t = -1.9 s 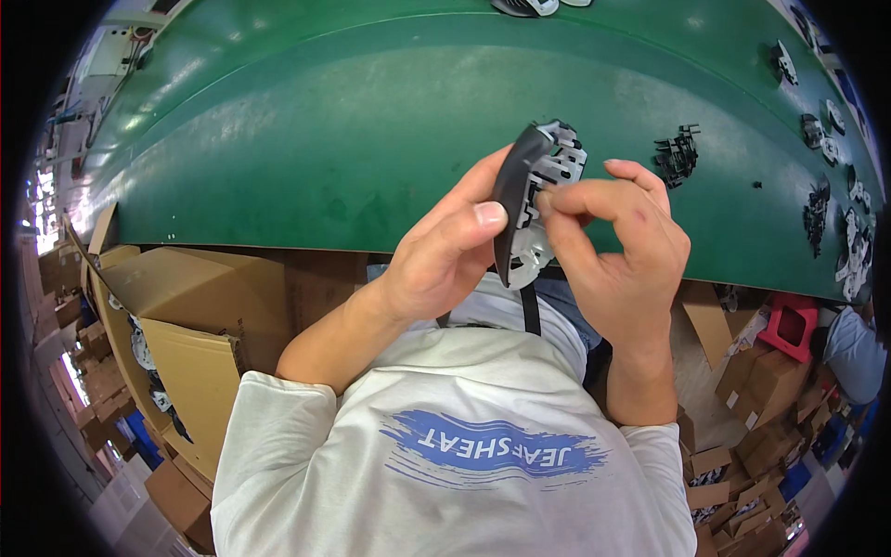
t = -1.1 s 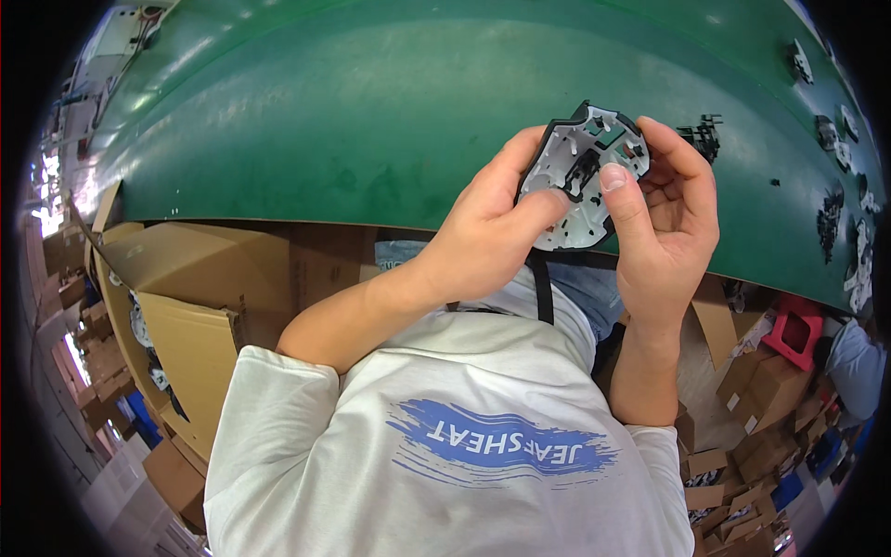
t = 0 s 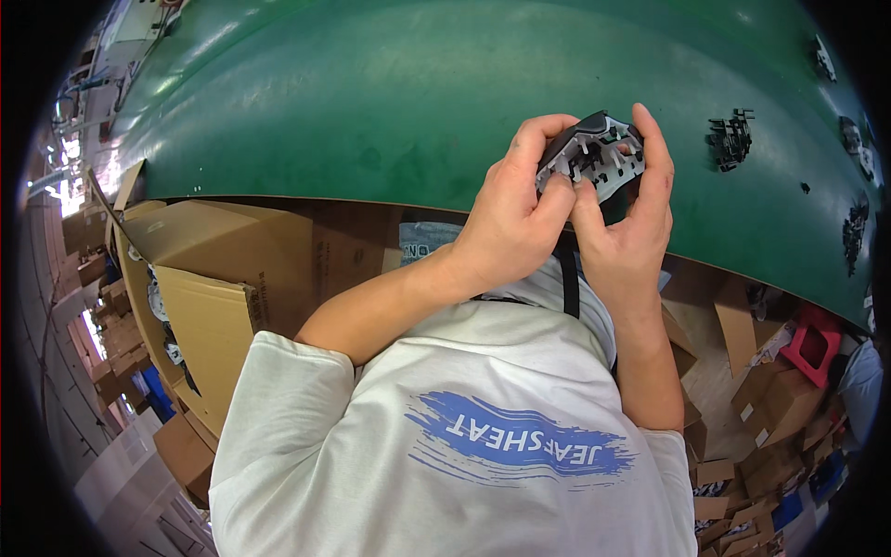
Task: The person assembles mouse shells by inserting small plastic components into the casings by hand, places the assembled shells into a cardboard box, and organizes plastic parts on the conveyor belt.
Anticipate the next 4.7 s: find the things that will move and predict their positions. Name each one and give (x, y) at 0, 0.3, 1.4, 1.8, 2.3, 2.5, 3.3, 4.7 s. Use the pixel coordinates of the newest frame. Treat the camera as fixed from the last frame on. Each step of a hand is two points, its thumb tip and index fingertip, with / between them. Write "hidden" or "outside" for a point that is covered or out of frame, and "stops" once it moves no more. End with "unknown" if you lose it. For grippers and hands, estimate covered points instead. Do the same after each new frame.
black and grey mouse shell: (592, 160) (603, 167) (625, 140) (622, 143) (614, 156) (598, 153) (623, 124) hidden
small black plastic insert: (585, 160) (599, 168) hidden hidden hidden hidden (628, 125) hidden
left hand: (561, 174)/(570, 125) (569, 177)/(578, 126) (609, 134)/(616, 107) (609, 157)/(611, 118) (600, 161)/(606, 122) (573, 148)/(588, 117) (532, 73)/(634, 78) (136, 269)/(139, 268)
right hand: (590, 182)/(638, 111) (599, 184)/(653, 123) (634, 232)/(613, 184) (623, 225)/(606, 182) (603, 230)/(588, 185) (597, 227)/(573, 185) (657, 230)/(663, 200) (751, 145)/(754, 127)

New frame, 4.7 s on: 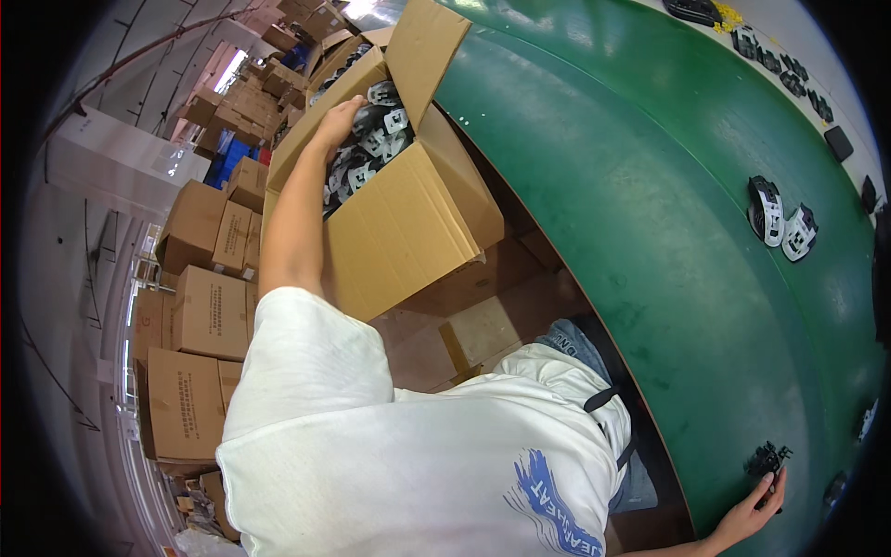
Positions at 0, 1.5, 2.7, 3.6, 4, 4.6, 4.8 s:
black and grey mouse shell: (764, 212) (748, 163) (703, 421) (693, 438) (687, 441) (689, 440) (689, 434)
small black plastic insert: hidden (755, 505) (717, 435) (709, 436) stops
left hand: (364, 100)/(362, 101) (758, 171)/(748, 140) (731, 379)/(749, 398) (729, 404)/(740, 419) (727, 406)/(738, 420) (726, 404)/(742, 419) (725, 398)/(741, 417)
right hand: (771, 477)/(784, 469) (743, 517)/(758, 516) (718, 441)/(732, 443) (709, 446)/(719, 448) (704, 451)/(710, 457) (708, 449)/(728, 448) (700, 451)/(726, 435)

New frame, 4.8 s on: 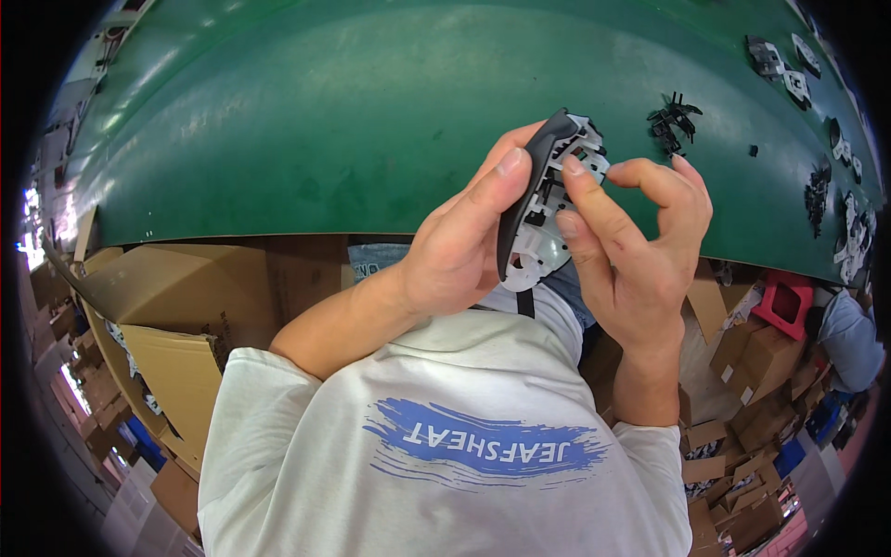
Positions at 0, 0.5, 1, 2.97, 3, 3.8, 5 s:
black and grey mouse shell: (550, 199) (546, 207) (572, 179) (91, 358) (94, 374) hidden hidden
small black plastic insert: (546, 202) (547, 209) (569, 179) hidden hidden hidden hidden
left hand: (505, 147)/(571, 130) (501, 153)/(562, 135) (514, 142)/(570, 123) (102, 357)/(85, 351) (105, 379)/(90, 376) outside outside
right hand: (568, 216)/(571, 172) (557, 242)/(562, 185) (619, 184)/(635, 111) (673, 125)/(677, 104) (675, 121)/(677, 99) (711, 148)/(714, 142) (703, 145)/(709, 133)

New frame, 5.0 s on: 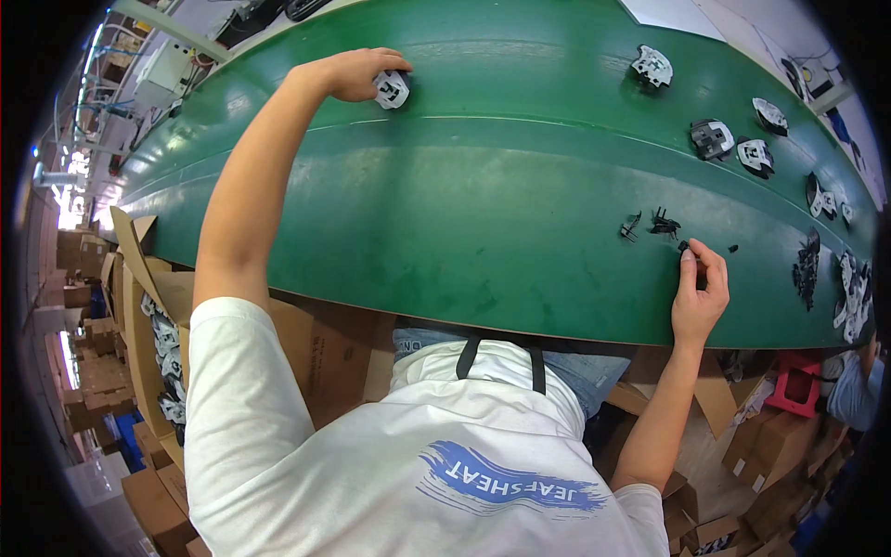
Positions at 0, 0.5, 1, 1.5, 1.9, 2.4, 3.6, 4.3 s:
black and grey mouse shell: (391, 89) (383, 90) (459, 107) (572, 250) (580, 270) (570, 277) (565, 278) (559, 297)
small black plastic insert: (686, 248) (683, 250) (655, 261) (576, 258) (581, 270) (566, 273) (562, 278) hidden
left hand: (365, 89)/(409, 68) (401, 69)/(383, 52) (433, 79)/(456, 73) (519, 210)/(585, 191) (540, 243)/(586, 203) (528, 240)/(577, 219) (540, 288)/(552, 257) (527, 294)/(558, 255)
right hand: (690, 253)/(695, 241) (685, 253)/(693, 241) (662, 264)/(676, 250) (585, 265)/(602, 255) (586, 271)/(602, 271) (585, 278)/(599, 262) (559, 295)/(603, 235) (553, 326)/(592, 240)

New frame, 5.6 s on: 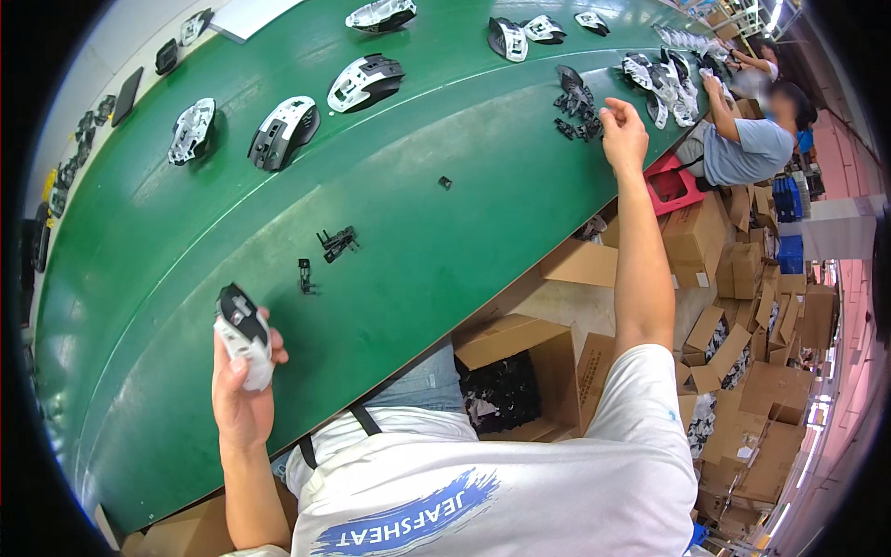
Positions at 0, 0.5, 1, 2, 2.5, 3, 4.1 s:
black and grey mouse shell: (244, 336) (477, 156) (628, 102) (608, 121) stops
black and grey mouse shell: (192, 131) (192, 131) (179, 142) (222, 377) (228, 383) (243, 382) (301, 427)
small black plastic insert: hidden hidden hidden hidden (443, 279) (443, 280) (291, 373)
left hand: (234, 359)/(240, 294) (466, 198)/(441, 147) (189, 149)/(183, 138) (225, 364)/(223, 309) (211, 356)/(221, 321) (212, 360)/(242, 324) (277, 396)/(315, 351)
right hand: (603, 109)/(607, 102) (486, 197)/(496, 132) (629, 106)/(645, 97) (359, 224)/(363, 201) (361, 199)/(369, 190) (433, 281)/(437, 258) (299, 351)/(263, 334)

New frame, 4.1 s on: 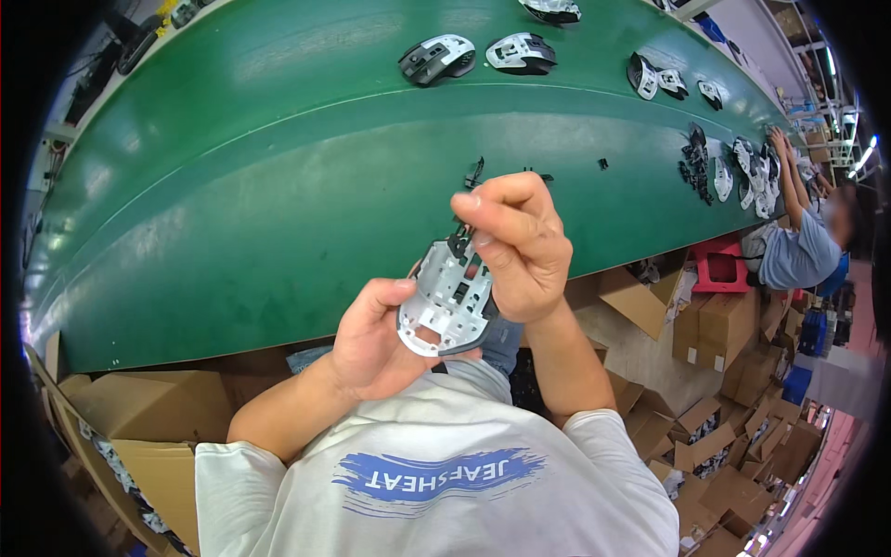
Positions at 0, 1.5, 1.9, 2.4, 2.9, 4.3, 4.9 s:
black and grey mouse shell: (448, 297) (424, 273) (414, 268) (403, 271) (412, 267) hidden hidden
black and grey mouse shell: (437, 58) (437, 58) (437, 58) (437, 58) (437, 58) (437, 58) (370, 49)
small black plastic insert: (462, 240) (449, 261) (446, 250) (427, 253) (432, 250) hidden hidden
small black plastic insert: (475, 173) (475, 173) (475, 173) (475, 173) (475, 173) (470, 187) (500, 186)
left hand: (399, 268)/(454, 243) (397, 243)/(444, 219) (423, 277)/(427, 223) (406, 270)/(407, 226) (408, 267)/(407, 225) unknown
right hand: (474, 225)/(473, 185) (468, 255)/(479, 197) (464, 256)/(485, 202) (432, 270)/(460, 202) (438, 266)/(465, 198) (487, 190)/(489, 181) (500, 191)/(508, 183)

